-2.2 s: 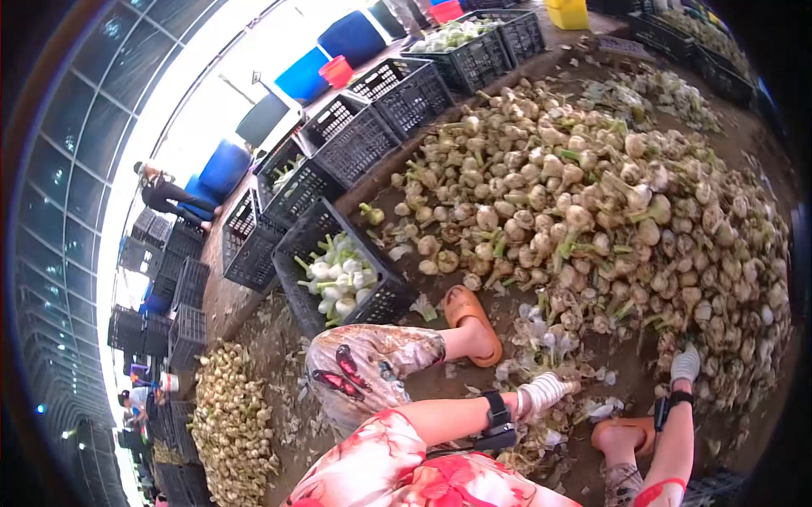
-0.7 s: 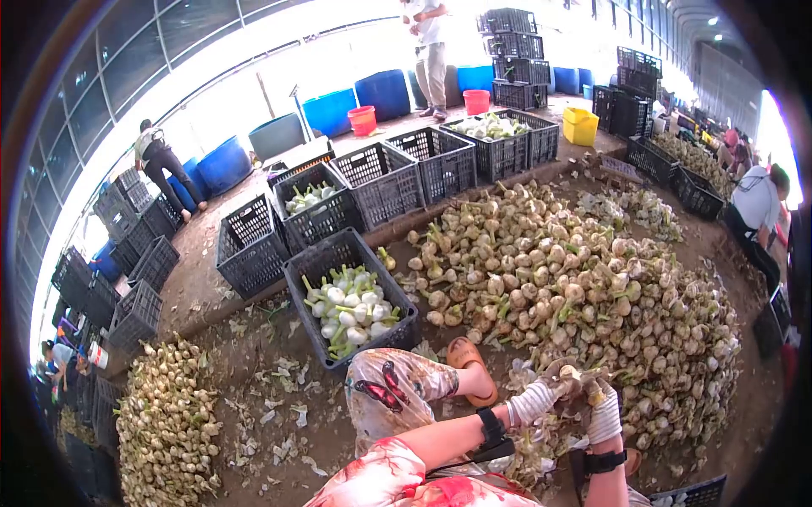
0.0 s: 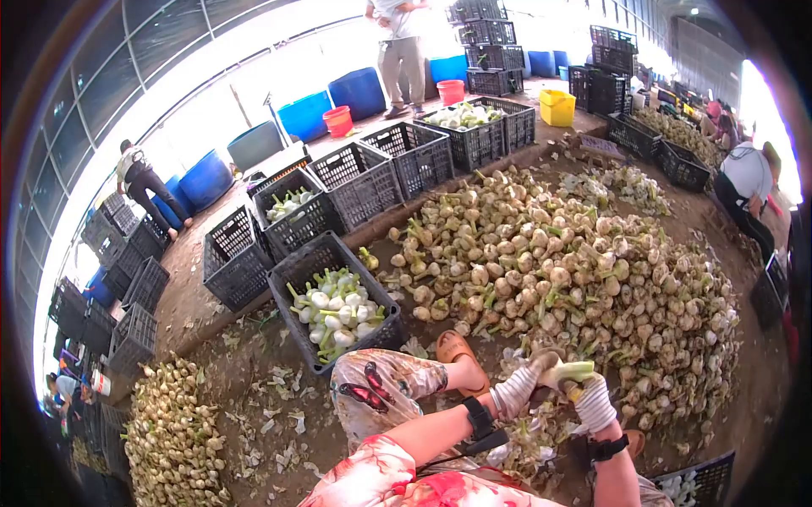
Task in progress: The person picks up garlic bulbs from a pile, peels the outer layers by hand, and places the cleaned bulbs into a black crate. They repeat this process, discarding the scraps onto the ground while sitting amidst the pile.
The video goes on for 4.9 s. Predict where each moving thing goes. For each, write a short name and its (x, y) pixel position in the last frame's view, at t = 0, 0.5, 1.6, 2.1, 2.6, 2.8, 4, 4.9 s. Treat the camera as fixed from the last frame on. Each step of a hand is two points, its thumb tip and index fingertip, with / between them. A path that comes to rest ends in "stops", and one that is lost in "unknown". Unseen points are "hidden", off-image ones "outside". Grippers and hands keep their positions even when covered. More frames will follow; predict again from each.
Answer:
garlic bulb with stalk: (558, 374) (566, 366) (548, 349) (560, 369) (556, 368) (554, 367) (689, 411) hidden
small yellow-handled knife: (572, 390) (586, 388) hidden (573, 379) (594, 380) (579, 391) hidden (593, 366)
left hand: (551, 360)/(562, 370) (561, 379)/(563, 351) (541, 344)/(547, 343) (557, 362)/(559, 354) (550, 354)/(553, 348) (546, 355)/(548, 348) (677, 372)/(677, 378) (576, 363)/(572, 341)
right hand: (564, 383)/(563, 374) (578, 378)/(576, 368) (571, 392)/(575, 388) (571, 366)/(577, 353) (588, 371)/(589, 364) (573, 380)/(574, 370) (580, 405)/(585, 398) (595, 351)/(583, 355)

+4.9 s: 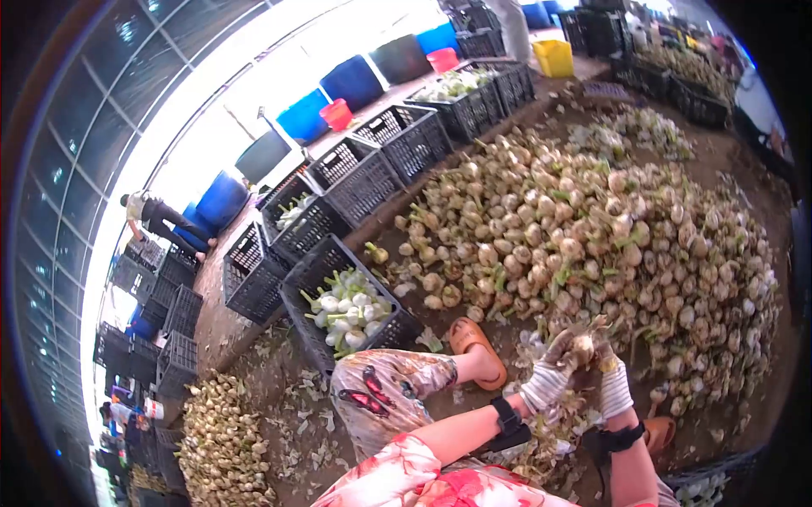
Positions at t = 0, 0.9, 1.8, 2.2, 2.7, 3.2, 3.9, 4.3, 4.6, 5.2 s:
garlic bulb with stalk: (582, 345) (553, 369) (562, 378) (554, 365) (537, 360) (548, 370) (532, 342) (370, 294) hidden hidden
small yellow-handled knife: (604, 361) (578, 393) (591, 392) (594, 395) (595, 378) (567, 386) (536, 425) hidden hidden hidden
left hand: (578, 362)/(576, 335) (559, 390)/(557, 350) (543, 396)/(558, 358) (532, 366)/(548, 350) (520, 339)/(535, 342) (548, 358)/(552, 341) (523, 332)/(533, 336) (383, 295)/(397, 285) (494, 301)/(497, 303) (557, 350)/(555, 342)
right hand: (606, 344)/(593, 348) (571, 381)/(570, 369) (589, 375)/(588, 361) (590, 379)/(586, 372) (592, 376)/(592, 372) (562, 373)/(571, 364) (532, 415)/(530, 405) (617, 392)/(622, 392) (650, 362)/(664, 353) (643, 365)/(654, 350)

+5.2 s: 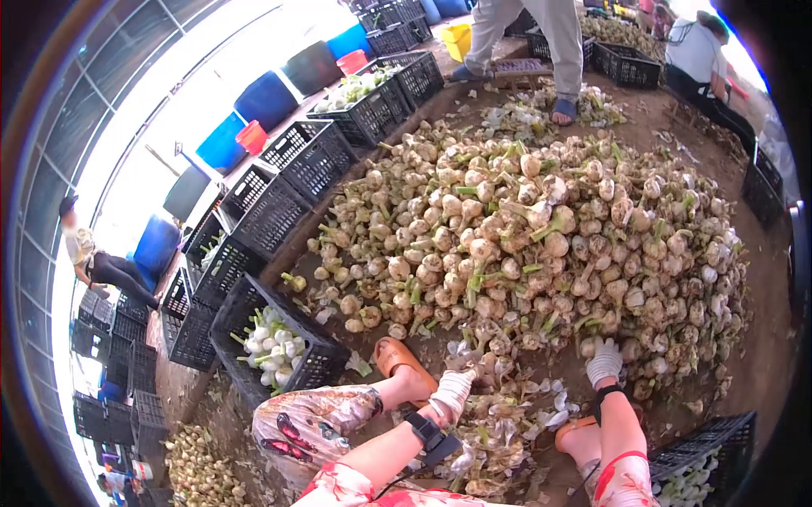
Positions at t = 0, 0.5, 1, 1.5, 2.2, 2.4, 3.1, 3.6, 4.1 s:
garlic bulb with stalk: (590, 347) (561, 365) (442, 373) (447, 412) (433, 414) (428, 414) (428, 410) (414, 389) (422, 375)
small yellow-handled knife: hidden hidden (492, 394) (485, 427) (485, 443) (478, 452) (459, 449) hidden hidden
left hand: (478, 367)/(477, 357) (493, 378)/(491, 369) (449, 395)/(433, 362) (431, 426)/(439, 385) (402, 401)/(452, 401) (439, 438)/(412, 385) (428, 394)/(436, 380) (384, 371)/(421, 374) (392, 363)/(418, 363)
right hand: (589, 360)/(601, 341) (552, 368)/(562, 354) (486, 382)/(480, 376) (473, 417)/(468, 410) (470, 428)/(472, 418) (471, 436)/(472, 422) (459, 432)/(456, 427) (470, 455)/(474, 423) (518, 426)/(515, 416)

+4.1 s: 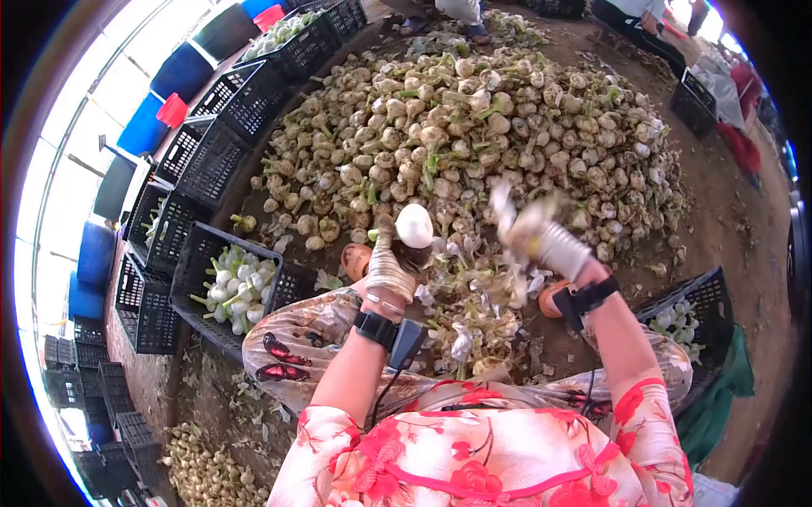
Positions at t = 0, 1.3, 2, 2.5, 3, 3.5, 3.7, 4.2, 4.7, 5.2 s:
garlic bulb with stalk: hidden (532, 140) (469, 262) (460, 245) (458, 219) (488, 295) (438, 248) (452, 238) (426, 225) (401, 249)
small yellow-handled knife: hidden (546, 157) (508, 253) (497, 251) (506, 249) (513, 234) (516, 229) (486, 256) stops
left hand: (384, 217)/(406, 218) (472, 203)/(460, 189) (437, 221)/(483, 226) (482, 267)/(452, 222) (453, 233)/(448, 207) (468, 290)/(484, 251) (421, 252)/(442, 226) (439, 246)/(443, 219) (404, 221)/(413, 214) (374, 218)/(406, 214)
right hand: (517, 254)/(510, 247) (537, 143)/(538, 141) (489, 246)/(479, 247) (488, 240)/(481, 236) (495, 233)/(491, 219) (504, 197)/(498, 183) (501, 223)/(498, 213) (473, 246)/(475, 237) (479, 258)/(477, 247) (468, 250)/(465, 239)

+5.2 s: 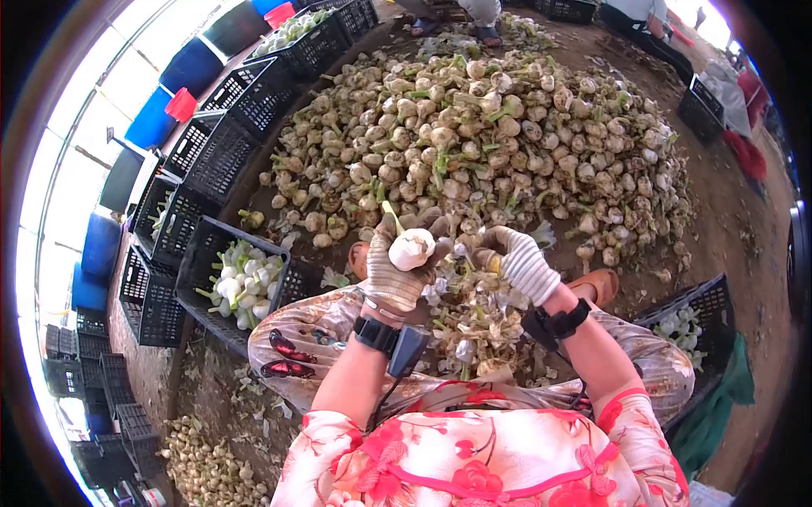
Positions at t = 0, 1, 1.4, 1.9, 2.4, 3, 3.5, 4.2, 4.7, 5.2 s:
garlic bulb with stalk: (411, 248) (434, 258) (407, 246) hidden hidden hidden hidden hidden hidden hidden
garlic bulb with stalk: hidden hidden hidden hidden (496, 169) (514, 218) (504, 247) (484, 208) (475, 248) (467, 248)
small yellow-handled knife: (490, 261) hidden hidden hidden hidden (532, 221) (531, 255) (529, 249) (552, 230) (515, 247)
left hand: (385, 217)/(417, 214) (412, 215)/(430, 224) (380, 208)/(400, 212) (339, 184)/(319, 168) (468, 221)/(462, 208) (520, 238)/(504, 196) (491, 236)/(506, 222) (492, 231)/(470, 185) (439, 230)/(490, 227) (445, 234)/(465, 226)
right hand: (477, 251)/(475, 240) (458, 266)/(456, 258) (473, 282)/(469, 271) (509, 192)/(516, 192) (502, 163)/(496, 163) (522, 206)/(515, 210) (520, 247)/(512, 238) (517, 228)/(508, 219) (539, 213)/(524, 209) (495, 236)/(492, 231)

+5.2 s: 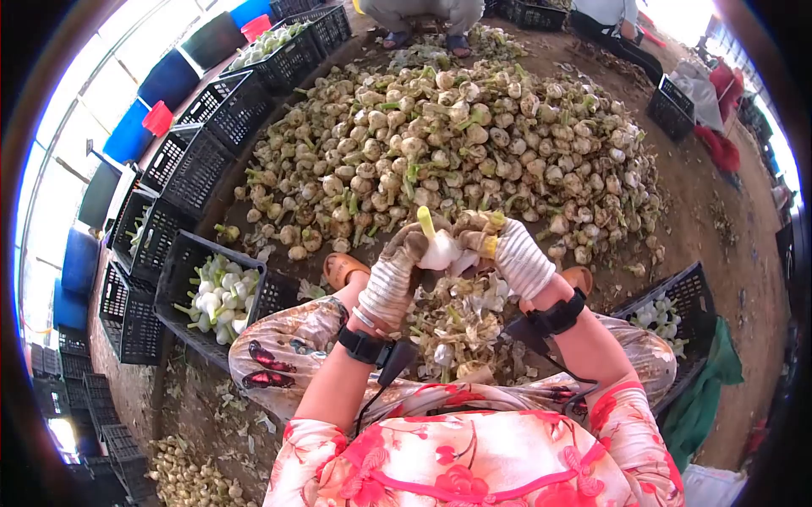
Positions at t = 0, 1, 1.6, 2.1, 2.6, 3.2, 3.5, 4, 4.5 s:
garlic bulb with stalk: (438, 248) (360, 239) hidden hidden hidden hidden hidden hidden hidden
garlic bulb with stalk: hidden hidden hidden (473, 191) (452, 233) (454, 238) (450, 241) (453, 250) (435, 247)
small yellow-handled knife: (483, 245) hidden hidden (492, 202) (483, 233) (494, 244) (485, 251) stops
left hand: (415, 235)/(435, 228) (342, 222)/(354, 208) (374, 191)/(375, 188) (460, 202)/(447, 192) (457, 237)/(449, 216) (447, 238)/(455, 221) (464, 259)/(445, 219) (444, 237)/(461, 230) (415, 234)/(440, 232)
right hand: (463, 235)/(461, 231) (473, 275)/(468, 263) (502, 181)/(508, 162) (480, 185)/(476, 186) (469, 226)/(463, 228) (476, 236)/(468, 234) (475, 244)/(465, 227) (466, 251)/(459, 241) (462, 241)/(446, 241)

